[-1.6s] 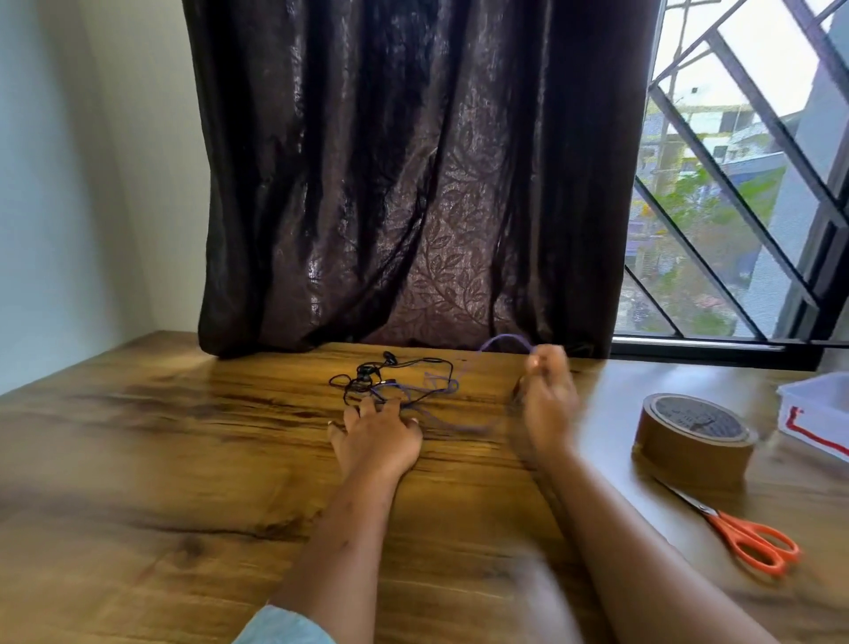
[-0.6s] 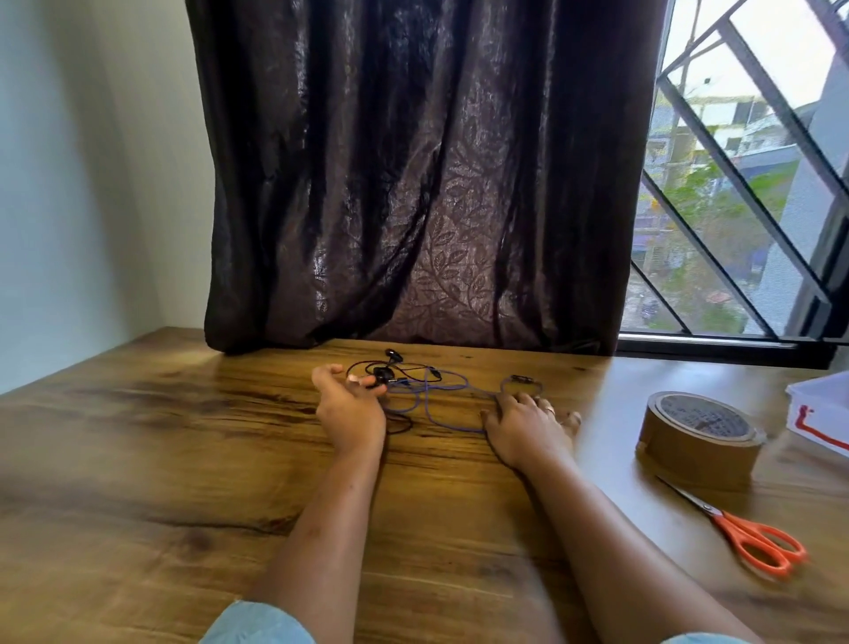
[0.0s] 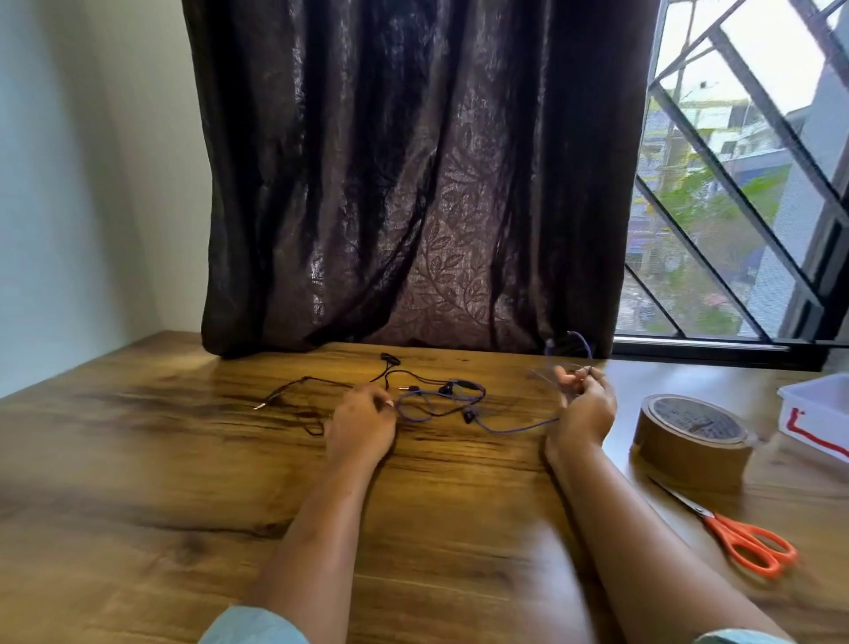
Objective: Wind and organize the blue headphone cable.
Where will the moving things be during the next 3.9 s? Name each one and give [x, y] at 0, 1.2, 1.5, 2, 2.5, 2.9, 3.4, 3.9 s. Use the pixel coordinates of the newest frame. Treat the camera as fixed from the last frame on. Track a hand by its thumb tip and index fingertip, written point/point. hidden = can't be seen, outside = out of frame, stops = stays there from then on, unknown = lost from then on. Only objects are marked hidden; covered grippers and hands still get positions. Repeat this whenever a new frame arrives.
blue wired earphones: [475, 412] [444, 406] [461, 406] [421, 398] [545, 384] [474, 405] [488, 409] [520, 425]
black wired earphones: [365, 392] [378, 418] [376, 425] [365, 419] [347, 417] [330, 413] stops
left hand: [387, 401]/[394, 397] [371, 386]/[372, 383] [411, 414]/[430, 394] [379, 412]/[350, 391] [366, 390]/[333, 345] [452, 405]/[462, 330] [461, 396]/[469, 363] [461, 433]/[493, 440]
right hand: [583, 384]/[577, 371] [513, 400]/[520, 393] [508, 414]/[508, 393] [468, 417]/[465, 401] [555, 378]/[555, 377] [490, 353]/[468, 357] [510, 383]/[492, 377] [585, 351]/[565, 361]

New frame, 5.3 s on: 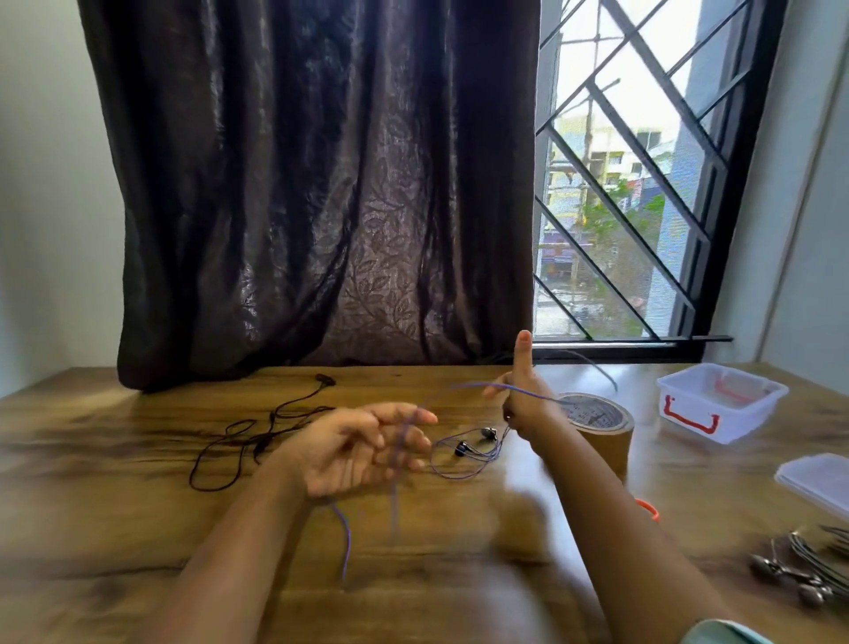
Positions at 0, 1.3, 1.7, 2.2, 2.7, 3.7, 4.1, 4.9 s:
blue wired earphones: [444, 445] [431, 473] [433, 498] [436, 487] [431, 497] [420, 485] [416, 494] [388, 486]
left hand: [387, 449]/[431, 424] [378, 373]/[382, 384] [393, 386]/[385, 393] [406, 395]/[396, 405] [406, 396]/[401, 403] [303, 351]/[317, 369] [387, 379]/[390, 381] [353, 381]/[362, 362]
right hand: [529, 328]/[483, 394] [552, 382]/[536, 354] [458, 411]/[449, 374] [464, 376]/[447, 384] [393, 418]/[388, 390] [464, 388]/[470, 405] [444, 390]/[452, 408] [447, 378]/[459, 389]

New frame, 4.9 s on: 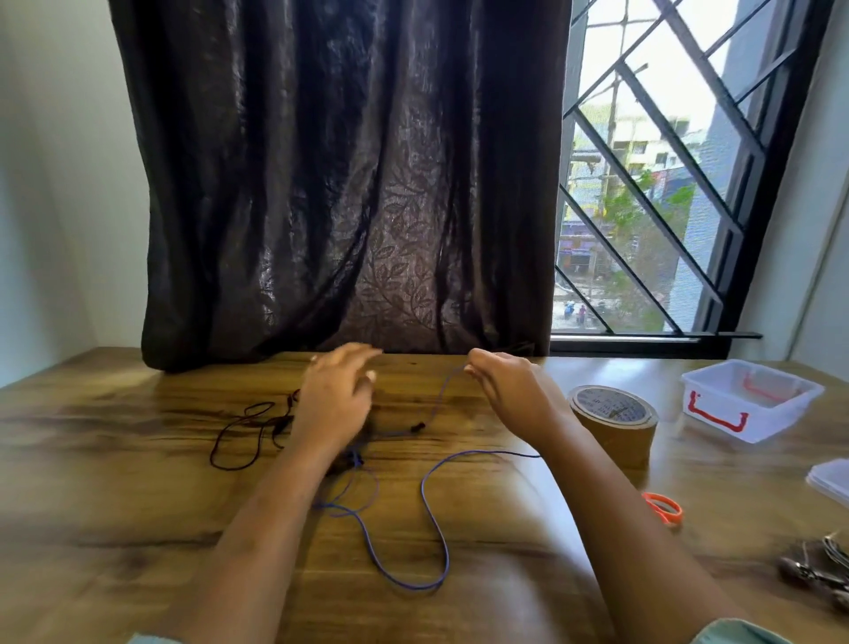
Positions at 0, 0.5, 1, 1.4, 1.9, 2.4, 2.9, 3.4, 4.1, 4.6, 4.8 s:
blue wired earphones: [405, 471] [388, 466] [404, 464] [399, 457] [405, 455] [396, 452] [396, 447] [406, 442] [425, 455] [426, 430] [421, 433]
left hand: [371, 366]/[380, 347] [335, 358]/[357, 359] [446, 381]/[451, 354] [350, 357]/[360, 360] [412, 362]/[421, 375] [412, 347]/[391, 318] [400, 350]/[413, 359] [435, 357]/[440, 387] [458, 402]/[460, 388] [485, 386]/[480, 419] [491, 391]/[517, 386]
right hand: [466, 366]/[478, 377] [474, 359]/[473, 365] [446, 376]/[443, 376] [485, 359]/[485, 369] [463, 365]/[467, 369] [455, 371]/[466, 384] [462, 355]/[458, 363] [487, 364]/[484, 368] [459, 392]/[455, 389] [496, 378]/[490, 385] [511, 389]/[499, 382]

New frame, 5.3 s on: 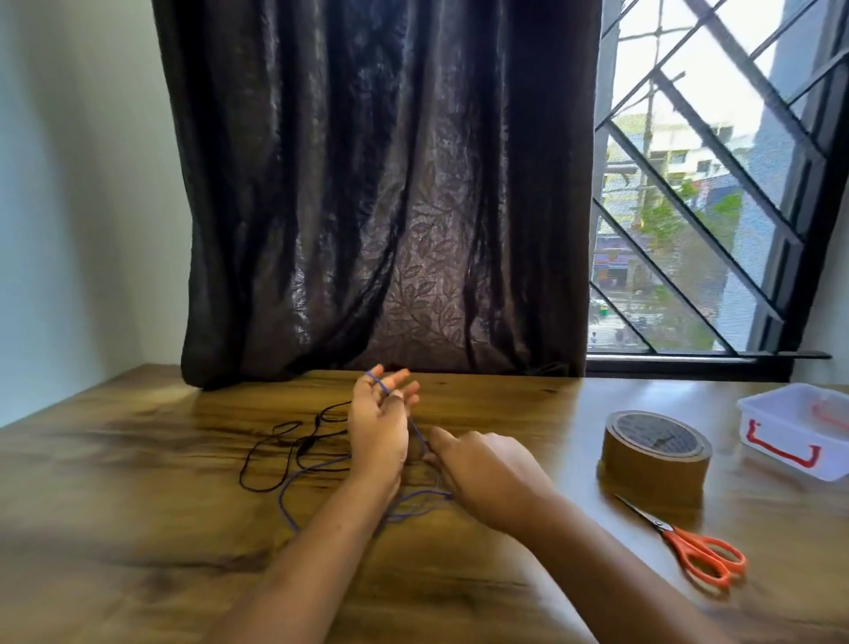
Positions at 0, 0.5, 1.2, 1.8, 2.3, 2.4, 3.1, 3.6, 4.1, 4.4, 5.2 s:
blue wired earphones: [391, 465] [435, 484] [409, 464] [480, 441] [466, 455] [488, 460] [410, 421] [477, 434] [448, 400] [414, 392] [470, 427]
left hand: [394, 391]/[385, 362] [475, 420]/[501, 421] [403, 361]/[402, 322] [474, 392]/[514, 379] [448, 421]/[460, 392] [458, 422]/[483, 411] [396, 367]/[388, 337] [473, 411]/[514, 425] [441, 375]/[469, 353] [421, 384]/[413, 344] [467, 403]/[510, 407]
right hand: [424, 446]/[432, 442] [484, 411]/[507, 412] [419, 460]/[427, 464] [494, 411]/[487, 417] [461, 424]/[466, 423] [490, 403]/[496, 408] [417, 457]/[426, 470] [497, 388]/[499, 393] [467, 429]/[455, 438] [431, 453]/[436, 458] [495, 415]/[477, 415]

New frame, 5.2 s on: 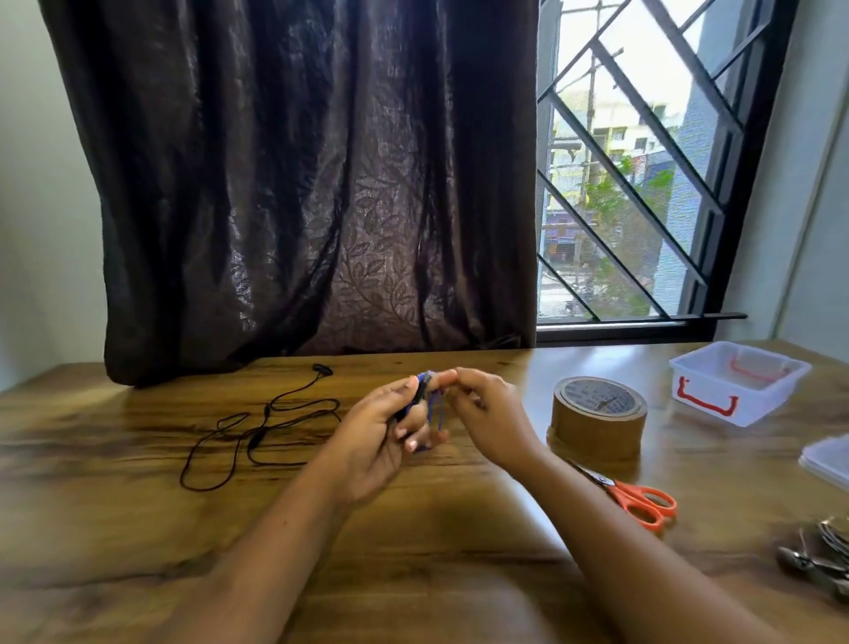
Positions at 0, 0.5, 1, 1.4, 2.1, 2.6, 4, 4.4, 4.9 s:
blue wired earphones: [423, 405] [400, 393] [417, 395] [422, 420] [413, 411] [411, 416] [414, 416] [410, 410] [406, 411]
left hand: [419, 382]/[462, 382] [391, 364]/[417, 339] [399, 355]/[435, 384] [415, 390]/[434, 405] [393, 379]/[401, 398] [394, 375]/[408, 394] [399, 382]/[406, 408] [393, 378]/[397, 403] [388, 372]/[403, 392]
right hand: [448, 391]/[431, 393] [415, 380]/[403, 402] [434, 374]/[423, 397] [434, 391]/[429, 413] [439, 414]/[429, 416] [395, 437]/[399, 404] [445, 367]/[431, 385] [450, 390]/[439, 396] [421, 393]/[404, 409]

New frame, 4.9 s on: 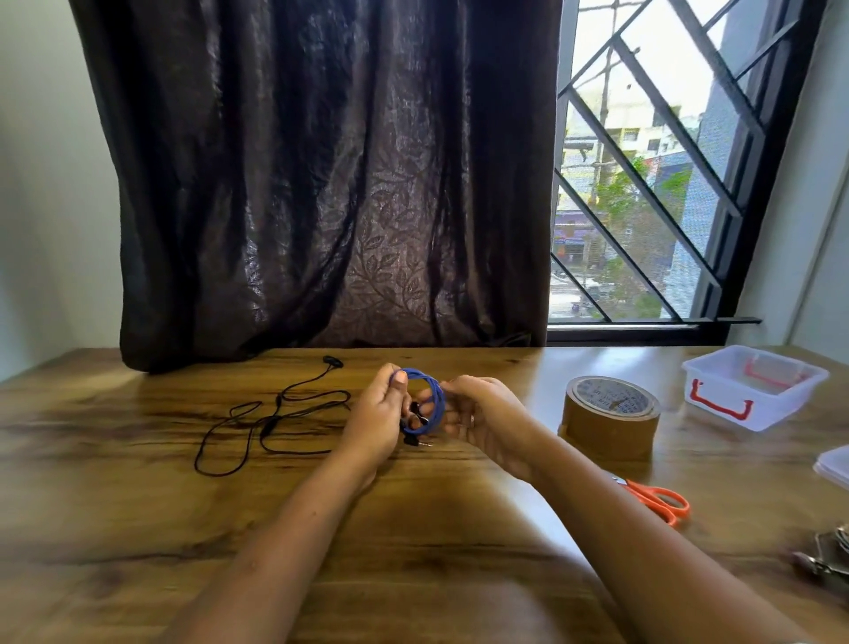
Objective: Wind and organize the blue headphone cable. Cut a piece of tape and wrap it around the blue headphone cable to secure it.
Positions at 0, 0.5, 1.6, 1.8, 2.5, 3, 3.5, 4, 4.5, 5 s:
blue wired earphones: [419, 404] [417, 400] [438, 437] [440, 438] [443, 445] [446, 441] [448, 437] [464, 440] [451, 428] hidden
roll of brown tape: [610, 417] [610, 417] [610, 417] [610, 417] [610, 417] [610, 417] [610, 417] [610, 417] [589, 411] [548, 401]
left hand: [402, 365]/[416, 385] [401, 363]/[413, 377] [421, 420]/[417, 428] [415, 416]/[414, 422] [431, 431]/[433, 429] [437, 434]/[439, 427] [432, 427]/[438, 421] [445, 420]/[459, 420] [537, 422]/[547, 399] [513, 394]/[514, 397]
right hand: [435, 386]/[418, 401] [430, 386]/[421, 397] [458, 428]/[458, 428] [464, 424]/[462, 426] [456, 433]/[427, 422] [440, 434]/[429, 417] [461, 414]/[448, 407] [537, 366]/[524, 362] [594, 433]/[581, 405] [553, 436]/[547, 398]

